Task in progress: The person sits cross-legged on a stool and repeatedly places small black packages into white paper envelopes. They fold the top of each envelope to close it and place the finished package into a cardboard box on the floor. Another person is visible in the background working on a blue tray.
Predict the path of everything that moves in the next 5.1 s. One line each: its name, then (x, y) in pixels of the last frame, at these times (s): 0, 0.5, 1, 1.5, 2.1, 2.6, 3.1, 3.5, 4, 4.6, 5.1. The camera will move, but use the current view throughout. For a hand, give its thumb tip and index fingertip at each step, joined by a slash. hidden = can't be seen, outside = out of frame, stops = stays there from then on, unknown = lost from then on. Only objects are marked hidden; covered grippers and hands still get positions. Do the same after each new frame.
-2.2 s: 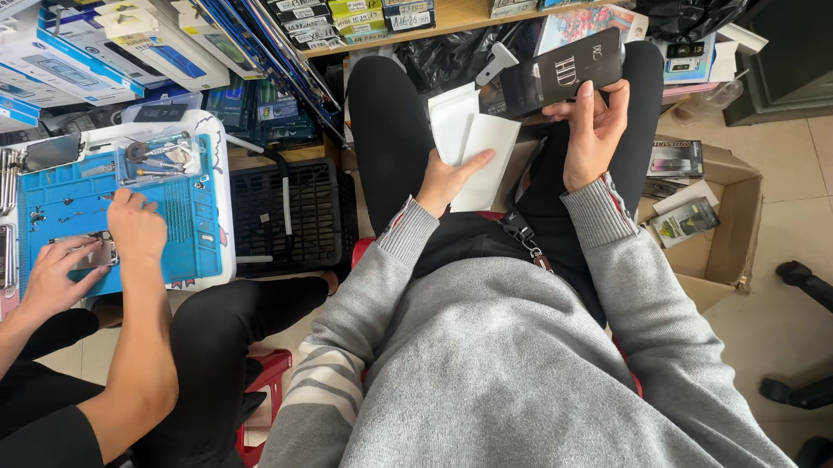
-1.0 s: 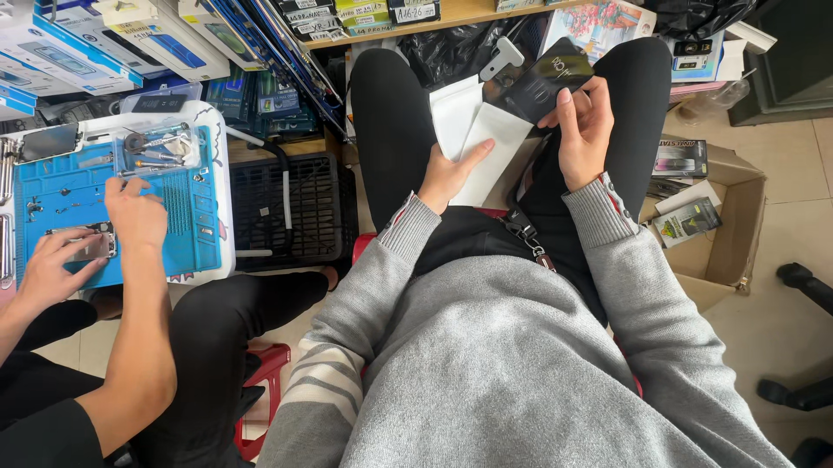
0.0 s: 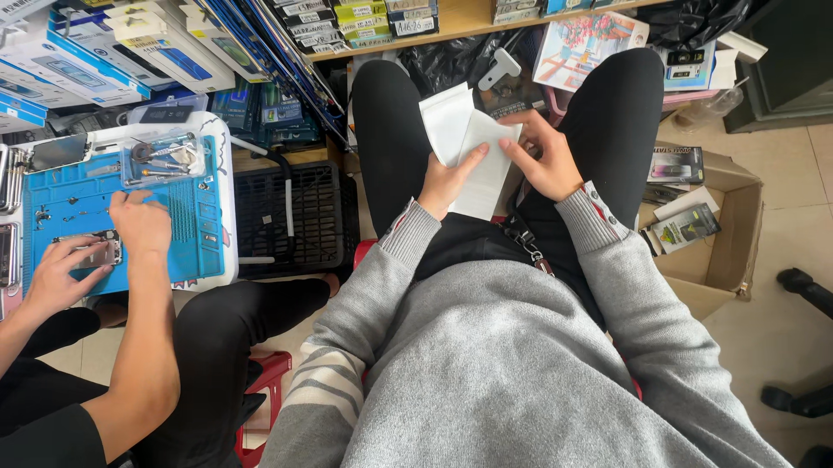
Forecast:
white paper envelope: (485, 165) (492, 148) (603, 82) outside (628, 234) (628, 234) hidden hidden hidden hidden hidden
white paper envelope: (449, 133) (450, 130) (450, 144) (454, 142) (451, 145) (473, 155) (485, 168) (491, 155) (492, 157) stops
white paper envelope: (436, 113) (437, 110) hidden hidden hidden (447, 127) (477, 131) (471, 127) (470, 129) (477, 129) (479, 129)
left hand: (496, 146)/(488, 138) (498, 149)/(486, 136) (479, 139)/(478, 127) (477, 138)/(476, 127) (457, 132)/(475, 128) (481, 135)/(494, 138) (470, 137)/(512, 163) (474, 137)/(512, 150) (475, 139)/(509, 147) (482, 144)/(510, 150) (488, 145)/(511, 164)
right hand: (504, 141)/(503, 120) (511, 134)/(520, 97) (617, 98)/(624, 99) outside (667, 246)/(681, 258) (631, 92)/(619, 90) (518, 122)/(518, 117) (530, 118)/(531, 121) (531, 116)/(534, 122) (530, 126)/(527, 132) (529, 126)/(525, 128)

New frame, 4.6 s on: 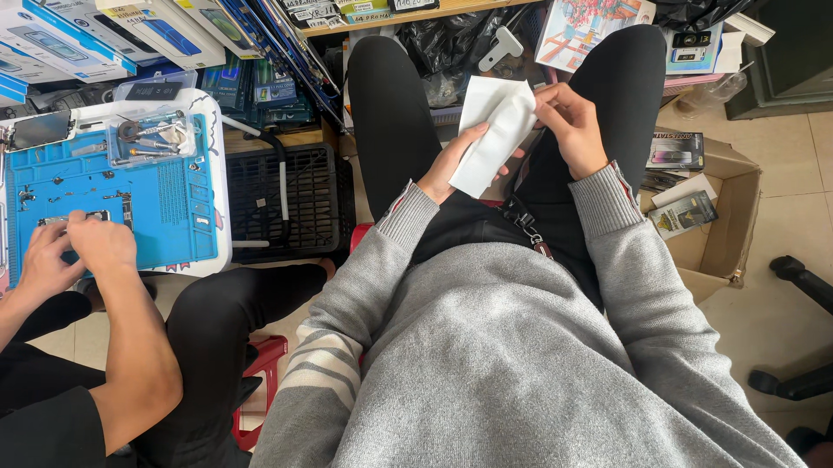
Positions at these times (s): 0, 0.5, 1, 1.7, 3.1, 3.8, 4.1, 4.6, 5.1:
white paper envelope: (495, 140) (497, 143) (496, 145) (502, 143) (479, 152) (459, 149) (466, 153) (456, 139) (456, 138)
white paper envelope: (480, 108) (483, 107) (481, 110) (481, 107) (464, 108) (423, 102) (446, 102) (425, 101) (430, 98)
black HD screen protector: hidden hidden hidden (555, 82) (507, 114) (466, 105) (486, 112) (471, 105) (478, 105)
left hand: (485, 123)/(514, 130) (493, 123)/(515, 144) (493, 126)/(516, 144) (488, 126)/(517, 137) (486, 120)/(509, 138) (448, 102)/(479, 107) (461, 111)/(493, 124) (447, 107)/(478, 101) (450, 107)/(487, 115)
right hand: (535, 105)/(532, 111) (535, 105)/(530, 107) (534, 107)/(528, 117) (584, 69)/(579, 76) (541, 94)/(549, 64) (469, 167)/(455, 141) (497, 132)/(486, 99) (489, 143)/(473, 111) (503, 124)/(495, 86)

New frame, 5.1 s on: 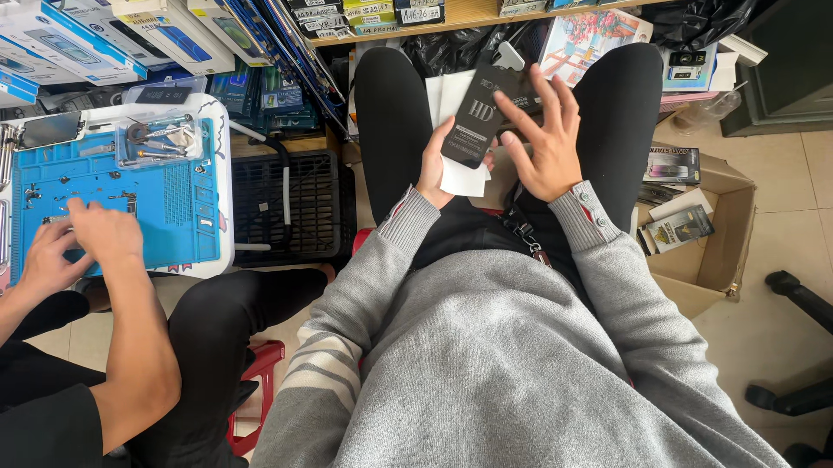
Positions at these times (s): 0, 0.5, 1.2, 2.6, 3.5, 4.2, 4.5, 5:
white paper envelope: (459, 147) (457, 145) (468, 155) (458, 147) (484, 152) (493, 153) (495, 153) (487, 159)
white paper envelope: (435, 108) (427, 108) (448, 106) (432, 107) (458, 117) stops
black HD screen protector: (482, 116) (474, 112) (489, 120) (477, 113) (511, 126) (591, 73) (582, 75) (548, 87)
left hand: (454, 117)/(490, 125) (448, 116)/(478, 113) (465, 120)/(499, 134) (454, 110)/(484, 117) (497, 124)/(496, 131) (491, 139)/(489, 139) (495, 143)/(491, 149) (497, 142)/(489, 140)
right hand: (506, 134)/(499, 98) (491, 151)/(478, 126) (512, 125)/(515, 86) (470, 176)/(460, 143) (517, 118)/(518, 127) (607, 82)/(601, 80) (595, 84)/(595, 100) (564, 94)/(573, 108)

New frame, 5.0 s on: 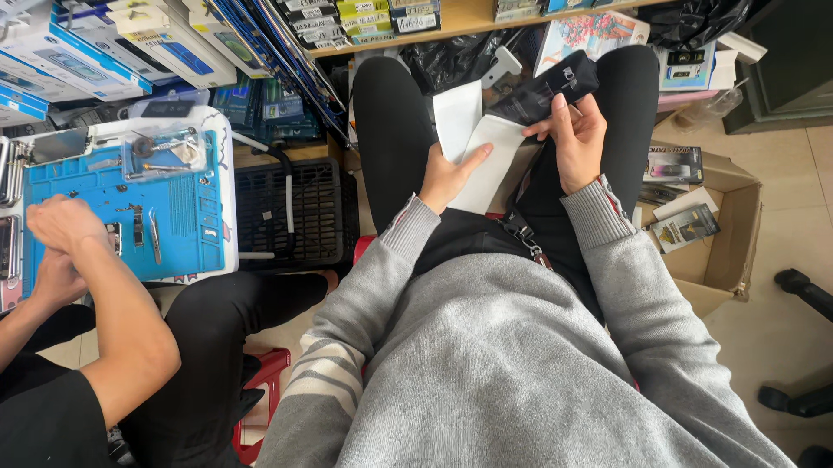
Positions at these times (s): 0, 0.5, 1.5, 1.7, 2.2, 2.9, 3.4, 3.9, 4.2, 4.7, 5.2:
white paper envelope: (484, 165) (484, 160) (488, 160) (490, 162) (491, 162) (486, 159) (490, 155) (719, 127) (766, 178) (644, 223) (644, 223)
white paper envelope: (457, 126) (454, 126) (459, 125) (460, 125) (461, 125) (449, 120) (443, 119) (455, 132) (461, 135) (467, 139) (483, 149)
black HD screen protector: (543, 92) (573, 81) (549, 91) (543, 95) (536, 98) hidden hidden hidden hidden hidden hidden
left hand: (493, 147)/(485, 146) (490, 148)/(485, 147) (494, 147)/(487, 146) (498, 146)/(486, 148) (497, 147)/(486, 151) (493, 139)/(483, 143) (486, 133)/(472, 124) (482, 132)/(480, 124) (487, 136)/(486, 129) (470, 127)/(492, 131) (463, 130)/(508, 142)
right hand: (559, 99)/(569, 112) (591, 89)/(585, 100) (566, 95)/(562, 98) (559, 98)/(555, 90) (546, 100)/(586, 55) (509, 139)/(512, 109) (494, 159)/(500, 129) (731, 129)/(735, 119) (773, 192)/(786, 178) (659, 244)/(667, 251) (610, 90)/(598, 88)

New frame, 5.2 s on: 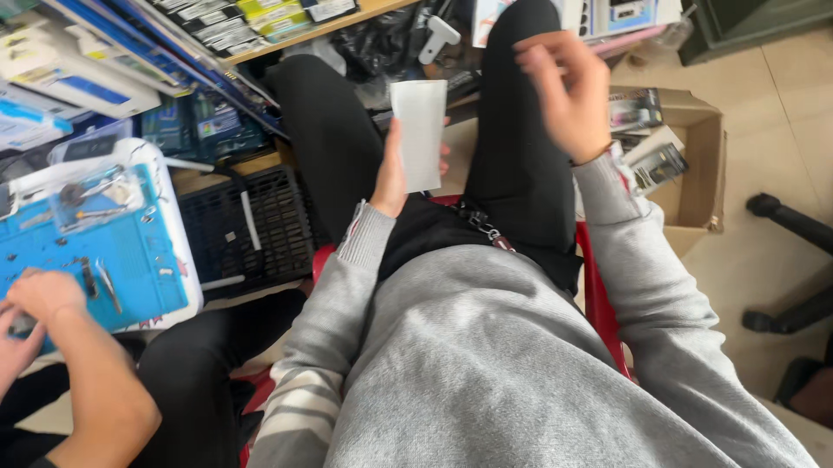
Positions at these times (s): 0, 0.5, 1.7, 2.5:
white paper envelope: (419, 134) (438, 141) (424, 145) (397, 133)
black HD screen protector: hidden hidden (450, 124) (411, 104)
left hand: (391, 118)/(446, 121) (416, 123)/(460, 148) (428, 122)/(458, 144) (383, 112)/(412, 103)
right hand: (533, 50)/(522, 49) (462, 93)/(459, 110) (479, 76)/(476, 87) (412, 163)/(390, 128)

